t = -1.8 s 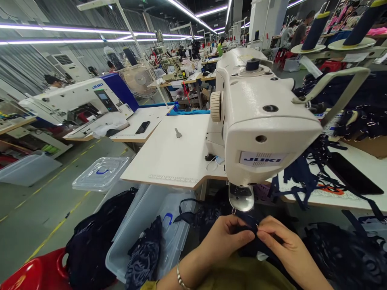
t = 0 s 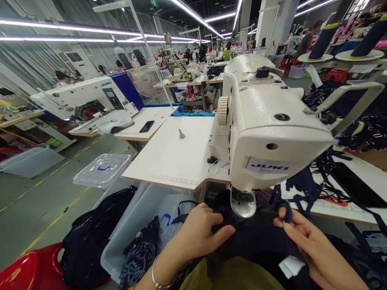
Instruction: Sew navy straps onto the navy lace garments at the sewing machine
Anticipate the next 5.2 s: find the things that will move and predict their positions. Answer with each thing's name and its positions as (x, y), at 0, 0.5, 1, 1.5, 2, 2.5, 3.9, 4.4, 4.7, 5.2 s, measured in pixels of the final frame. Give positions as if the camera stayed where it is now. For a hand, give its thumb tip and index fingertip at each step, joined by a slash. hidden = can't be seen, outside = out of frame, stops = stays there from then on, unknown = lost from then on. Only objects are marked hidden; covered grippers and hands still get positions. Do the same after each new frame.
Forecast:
navy lace garment: (233, 234) (221, 216) (211, 204) (209, 202) (209, 202) (207, 206) (202, 213) (208, 202) stops
navy strap: (287, 212) (256, 200) (254, 199) (252, 199) (253, 199) (260, 202) (259, 203) (253, 197) hidden hidden
left hand: (232, 227)/(215, 235) (221, 194)/(225, 189) (249, 224)/(255, 215) (245, 219)/(254, 211) (240, 223)/(253, 215) (257, 223)/(251, 210) (249, 215)/(248, 217) (244, 224)/(254, 217) (249, 218)/(252, 207) (252, 216)/(250, 201)
right hand: (285, 223)/(276, 216) (250, 200)/(252, 195) (255, 193)/(253, 191) (251, 197)/(253, 200) (253, 202)/(257, 212) (257, 212)/(257, 221) (252, 213)/(251, 212) (251, 196)/(252, 197) (252, 189)/(249, 187) (251, 183)/(245, 187)

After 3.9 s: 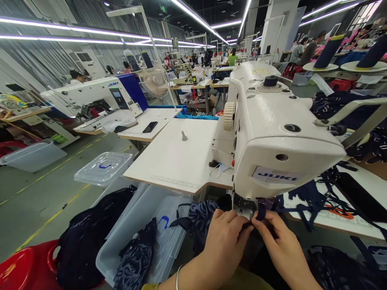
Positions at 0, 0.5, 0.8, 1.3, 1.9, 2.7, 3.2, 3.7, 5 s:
navy lace garment: (203, 217) (209, 206) (209, 206) (206, 207) (206, 205) (205, 208) (209, 209) hidden (192, 222)
navy strap: (261, 211) (255, 205) hidden hidden hidden hidden hidden hidden hidden
left hand: (251, 223)/(250, 225) (246, 232)/(256, 225) (250, 225)/(254, 215) (255, 224)/(252, 208) (255, 224)/(253, 207) (254, 228)/(254, 210) (207, 216)/(203, 211) unknown
right hand: (254, 221)/(253, 219) (254, 203)/(255, 204) (255, 195)/(251, 194) (253, 189)/(248, 193) (254, 189)/(248, 190) (254, 191)/(247, 190) (257, 196)/(257, 199) (329, 247)/(324, 246) (289, 256)/(281, 246)

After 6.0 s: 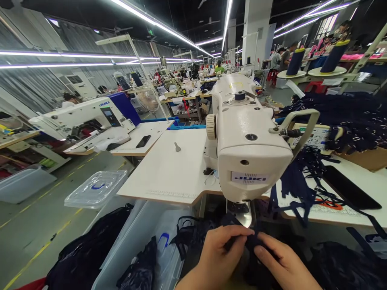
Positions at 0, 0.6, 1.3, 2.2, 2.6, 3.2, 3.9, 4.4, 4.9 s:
navy lace garment: (249, 254) (254, 246) (250, 238) (251, 239) (251, 238) (251, 239) (252, 239) (248, 243) (251, 251)
left hand: (243, 239)/(254, 235) (241, 232)/(245, 224) (238, 233)/(243, 218) (240, 232)/(242, 215) (240, 230)/(242, 214) (240, 231)/(241, 214) (241, 230)/(240, 214) (207, 222)/(215, 223) (231, 237)/(245, 226)
right hand: (253, 246)/(245, 242) (248, 208)/(256, 214) (251, 210)/(245, 205) (249, 206)/(248, 211) (250, 206)/(249, 213) (250, 205)/(245, 207) (254, 208)/(252, 205) (277, 232)/(276, 231) (245, 212)/(245, 214)

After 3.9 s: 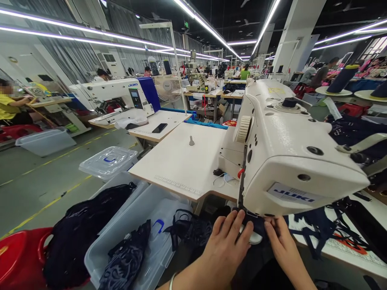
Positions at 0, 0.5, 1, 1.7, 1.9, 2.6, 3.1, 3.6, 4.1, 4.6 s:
navy lace garment: (259, 254) (256, 257) (258, 266) (260, 257) (260, 257) (260, 242) (263, 243) (260, 246) (266, 250) (261, 251)
navy strap: hidden hidden hidden hidden hidden hidden (319, 235) outside (288, 215) (279, 215)
left hand: (248, 241)/(252, 225) (216, 223)/(224, 226) (238, 246)/(255, 238) (235, 243)/(252, 225) (236, 243)/(252, 225) (232, 231)/(253, 223) (232, 233)/(254, 224) (250, 268)/(262, 233) (257, 239)/(261, 226) (248, 245)/(258, 239)
right hand: (265, 223)/(262, 219) (288, 255)/(286, 254) (257, 224)/(256, 226) (262, 213)/(263, 220) (262, 213)/(261, 218) (318, 246)/(307, 247) (318, 222)/(325, 227) outside (287, 215)/(280, 214) (268, 217)/(270, 224)

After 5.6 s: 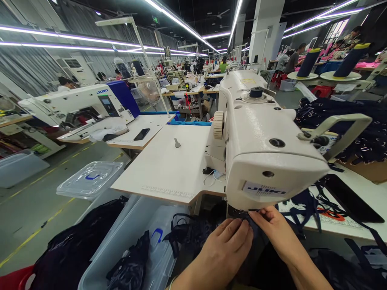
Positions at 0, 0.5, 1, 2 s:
navy lace garment: (254, 246) (258, 241) (261, 244) (260, 241)
left hand: (245, 244)/(253, 232) (250, 242)/(251, 222) (253, 239)/(251, 219) (255, 241)/(248, 219)
right hand: (250, 208)/(252, 211) (249, 204)/(244, 204) (246, 198)/(244, 199) (247, 200)/(244, 198)

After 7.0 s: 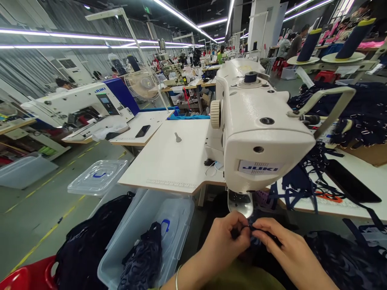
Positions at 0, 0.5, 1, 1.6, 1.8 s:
navy lace garment: (249, 246) (254, 254) (254, 252) (250, 246) (251, 244)
navy strap: (257, 230) (255, 234) (258, 232) (263, 221) (280, 241)
left hand: (245, 232)/(248, 232) (249, 239)/(253, 247) (257, 253)/(253, 250) (252, 237)/(246, 235) (250, 240)/(251, 241)
right hand: (255, 234)/(252, 233) (255, 231)/(255, 238) (261, 230)/(253, 221) (256, 236)/(254, 231) (260, 236)/(263, 240)

